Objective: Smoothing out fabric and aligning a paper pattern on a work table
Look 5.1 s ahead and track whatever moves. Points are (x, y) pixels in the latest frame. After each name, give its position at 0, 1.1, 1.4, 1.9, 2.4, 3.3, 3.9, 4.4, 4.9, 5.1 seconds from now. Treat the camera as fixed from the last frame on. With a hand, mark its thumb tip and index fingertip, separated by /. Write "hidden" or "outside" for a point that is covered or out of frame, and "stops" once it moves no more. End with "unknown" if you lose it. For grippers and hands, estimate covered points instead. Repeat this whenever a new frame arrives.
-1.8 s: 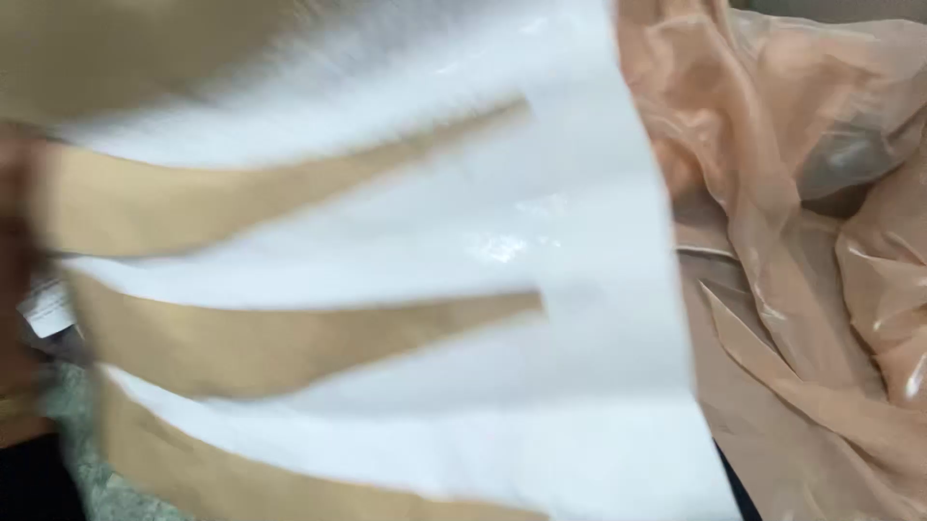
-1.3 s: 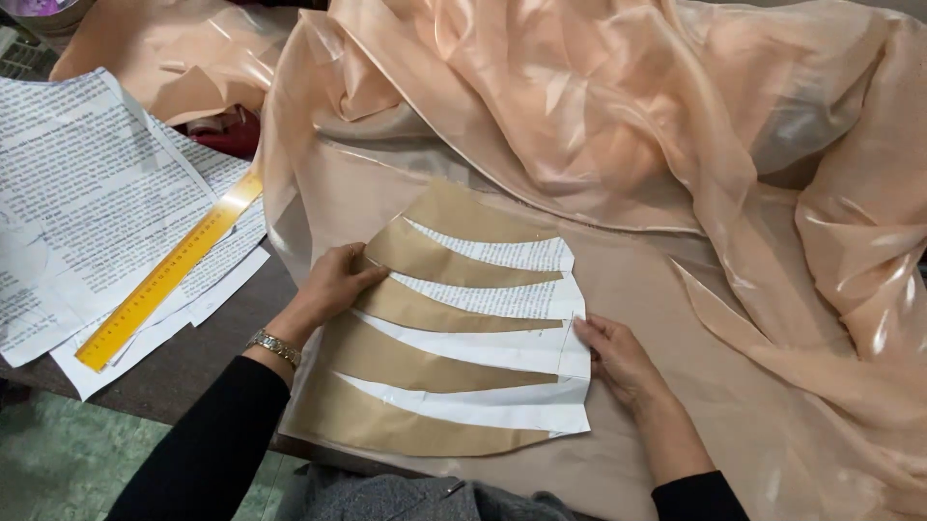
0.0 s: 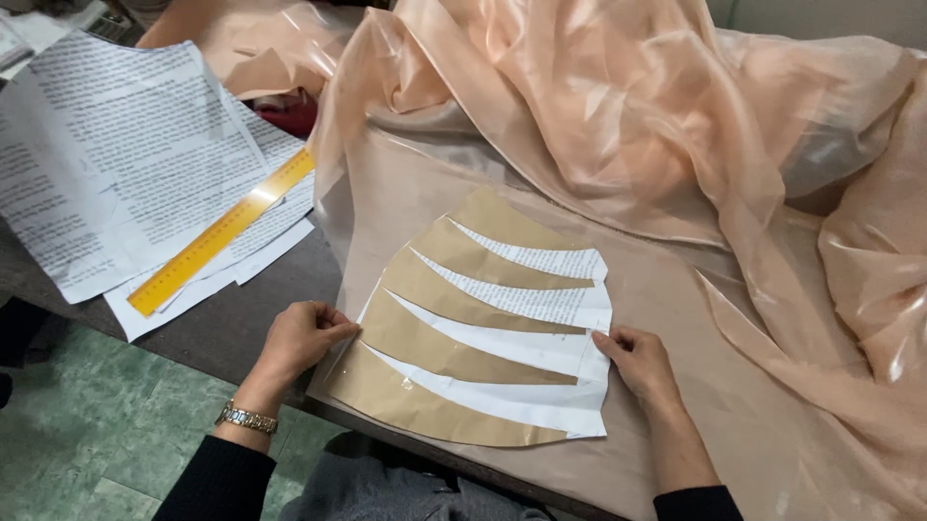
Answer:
shiny peach fabric: (623, 203) (623, 203) (623, 203) (623, 203) (623, 203) (623, 203) (623, 203) (636, 190) (613, 156) (611, 161)
left hand: (358, 331)/(345, 331) (356, 329)/(346, 330) (357, 328)/(346, 328) (359, 329)/(346, 331) (359, 328)/(347, 330) (360, 328)/(347, 333) (357, 314)/(343, 316) (430, 163)/(434, 157) (451, 125)/(469, 110) (444, 123)/(459, 102)
right hand: (592, 336)/(600, 352) (596, 335)/(602, 350) (597, 334)/(603, 351) (594, 333)/(600, 349) (594, 335)/(599, 349) (592, 334)/(598, 345) (620, 320)/(624, 324) (652, 229)/(636, 223) (657, 172)/(657, 150) (662, 171)/(668, 145)

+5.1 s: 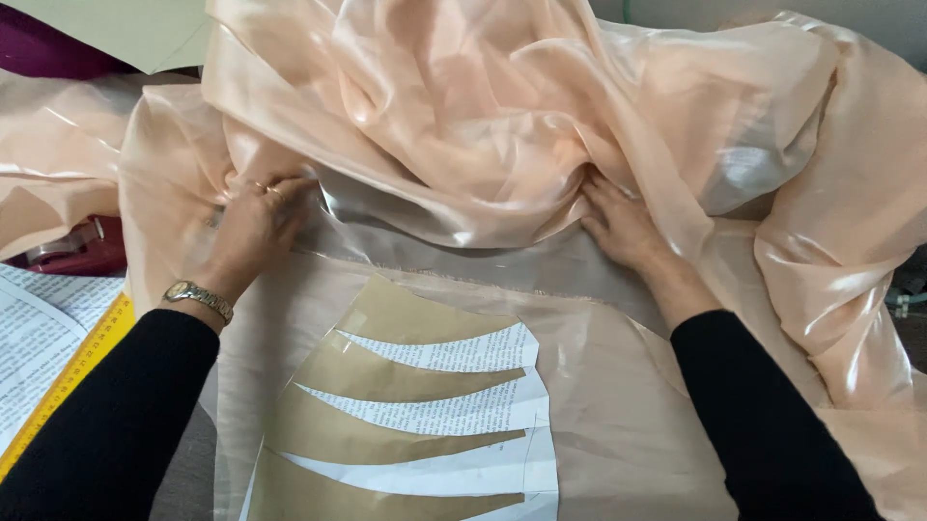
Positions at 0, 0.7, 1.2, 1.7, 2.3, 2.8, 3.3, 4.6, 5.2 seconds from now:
shiny peach fabric: (521, 203) (527, 232) (516, 220) (496, 198) (497, 209) (496, 216) (501, 216) (490, 203) (486, 177)
left hand: (305, 217)/(316, 188) (275, 251)/(271, 235) (311, 145)/(303, 123) (351, 119)/(341, 109) (321, 134)/(326, 96) (339, 147)/(342, 133) (364, 174)/(353, 157) (367, 88)/(351, 79) outside
right hand: (578, 218)/(579, 183) (620, 301)/(622, 287) (603, 192)/(597, 179) (531, 146)/(533, 143) (553, 137)/(560, 92) (523, 154)/(529, 156) (527, 184)/(529, 142) (543, 87)/(553, 98) outside

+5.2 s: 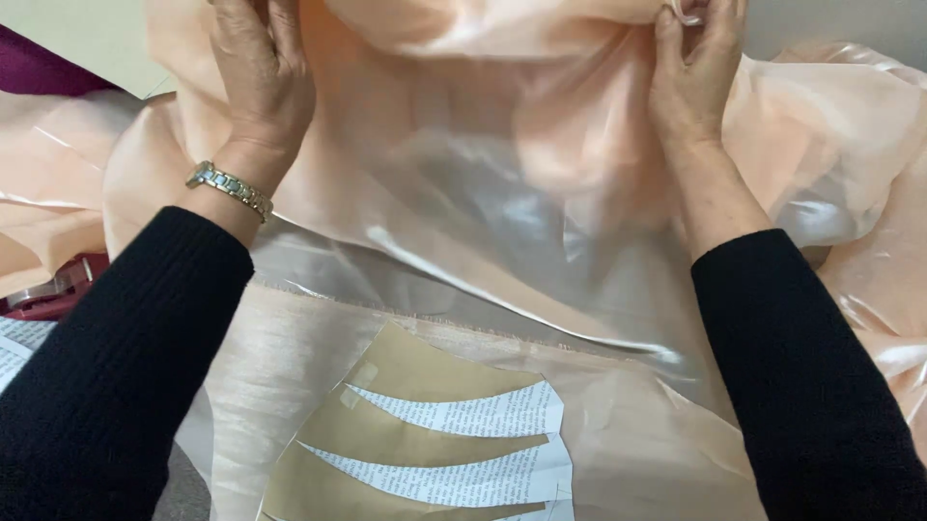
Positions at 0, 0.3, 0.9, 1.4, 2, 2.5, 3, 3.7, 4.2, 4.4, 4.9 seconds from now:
shiny peach fabric: (514, 217) (519, 219) (531, 221) (548, 212) (525, 215) (518, 224) (550, 267) (542, 256) (550, 276) (549, 284) (545, 267)
left hand: outside (370, 133)/(368, 89) (310, 151)/(296, 138) (337, 63)/(333, 83) (443, 312)/(455, 256) (312, 266)/(308, 218) (262, 312)/(269, 293) (253, 267)/(244, 246) (225, 281)/(218, 273) (214, 272)/(203, 267) (237, 249)/(215, 248)
right hand: (672, 11)/(680, 2) (617, 115)/(617, 69) (698, 166)/(708, 174) (829, 91)/(827, 95) (576, 269)/(611, 215) (604, 270)/(612, 231) (659, 356)/(656, 336) (680, 374)/(685, 361) (695, 382)/(691, 375) (718, 369)/(714, 369) (680, 336)/(692, 339)

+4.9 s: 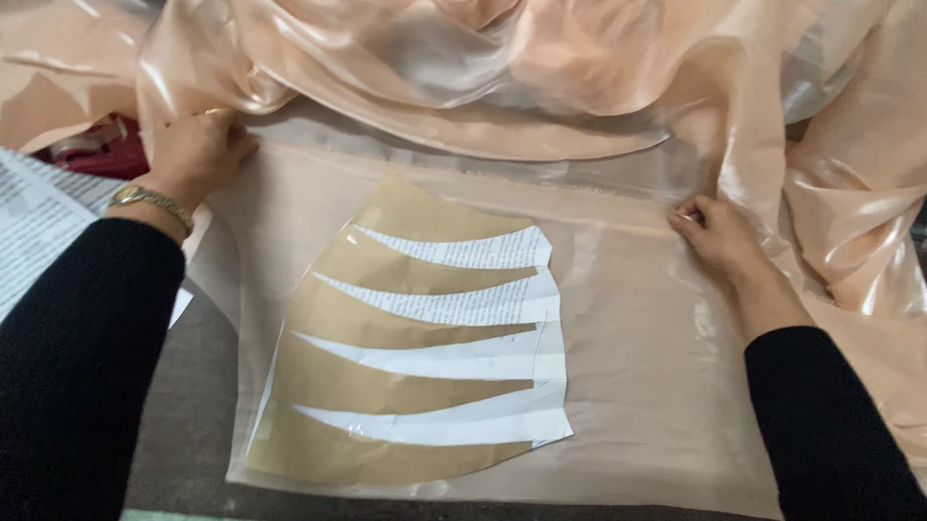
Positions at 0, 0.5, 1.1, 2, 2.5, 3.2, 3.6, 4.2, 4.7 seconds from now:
brown and white paper pattern: (420, 340) (420, 340) (420, 340) (420, 340) (402, 352) (426, 335) (430, 336) (419, 348) (418, 346)
shiny peach fabric: (536, 137) (532, 140) (539, 160) stops
left hand: (251, 142)/(231, 143) (250, 141)/(231, 145) (287, 269)/(291, 236) (239, 368)/(245, 359) (254, 369)/(257, 368) (290, 348)/(280, 351) (293, 346)/(284, 346) (291, 353)/(284, 353) (286, 281)/(281, 276)
right hand: (670, 219)/(681, 223) (666, 218)/(683, 228) (696, 238)/(702, 213) (573, 310)/(577, 303) (555, 319)/(560, 320) (560, 312)/(571, 314) (559, 318)/(572, 321) (552, 327)/(567, 332) (623, 259)/(634, 248)

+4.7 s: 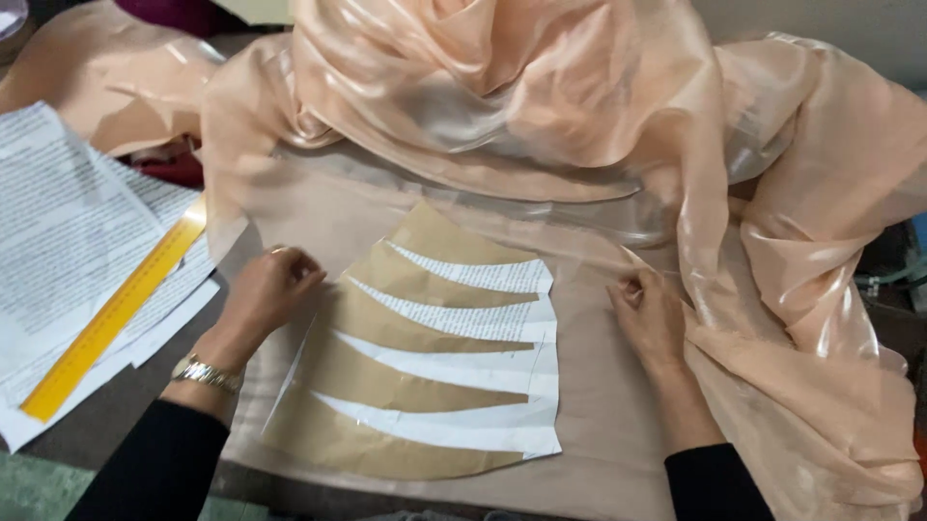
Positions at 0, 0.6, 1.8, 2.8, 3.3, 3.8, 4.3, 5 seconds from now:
left hand: (318, 276)/(313, 272) (356, 175)/(357, 160) (311, 192)/(321, 163) (292, 173)/(278, 170) (453, 285)/(456, 240) (405, 259)/(391, 213) (407, 183)/(410, 172) (408, 188)/(415, 180)
right hand: (612, 289)/(622, 282) (636, 256)/(624, 238) (646, 277)/(641, 256) (660, 250)/(664, 259) (505, 284)/(512, 242) (601, 274)/(605, 244) (616, 222)/(604, 215) (616, 229)/(604, 221)

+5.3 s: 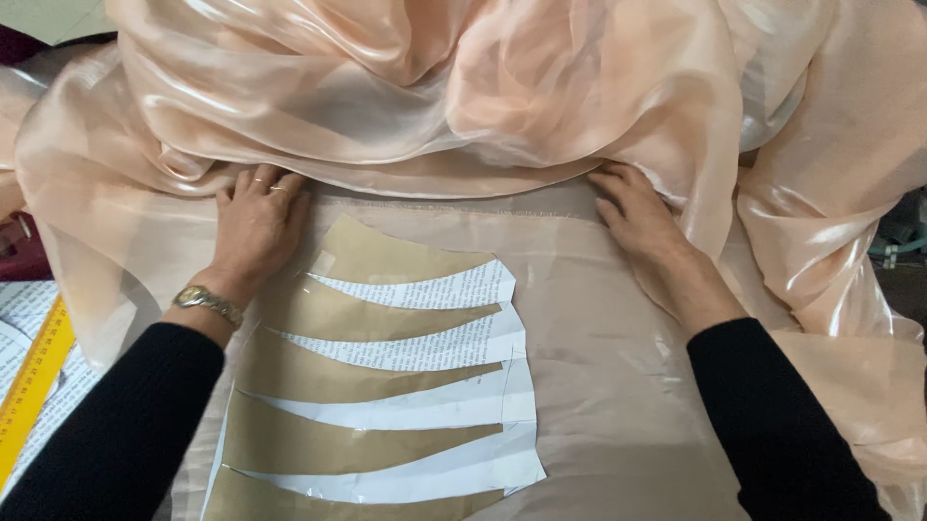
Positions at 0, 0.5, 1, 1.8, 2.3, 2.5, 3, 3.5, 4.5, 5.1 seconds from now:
brown and white paper pattern: (381, 379) (381, 379) (381, 379) (381, 379) (382, 384) (390, 380) (387, 381) (402, 375) (402, 373) (395, 377)
left hand: (303, 203)/(305, 182) (256, 220)/(254, 193) (368, 282)/(358, 231) (193, 310)/(182, 287) (227, 417)/(216, 428) (236, 422)/(220, 436) (237, 418)/(225, 435) (240, 415)/(228, 426) stops
right hand: (597, 203)/(589, 175) (641, 242)/(639, 235) (519, 295)/(508, 255) (576, 281)/(578, 251) (538, 322)/(544, 311) (526, 331)/(535, 323) (525, 335)/(531, 328) (534, 326)/(545, 313) stops

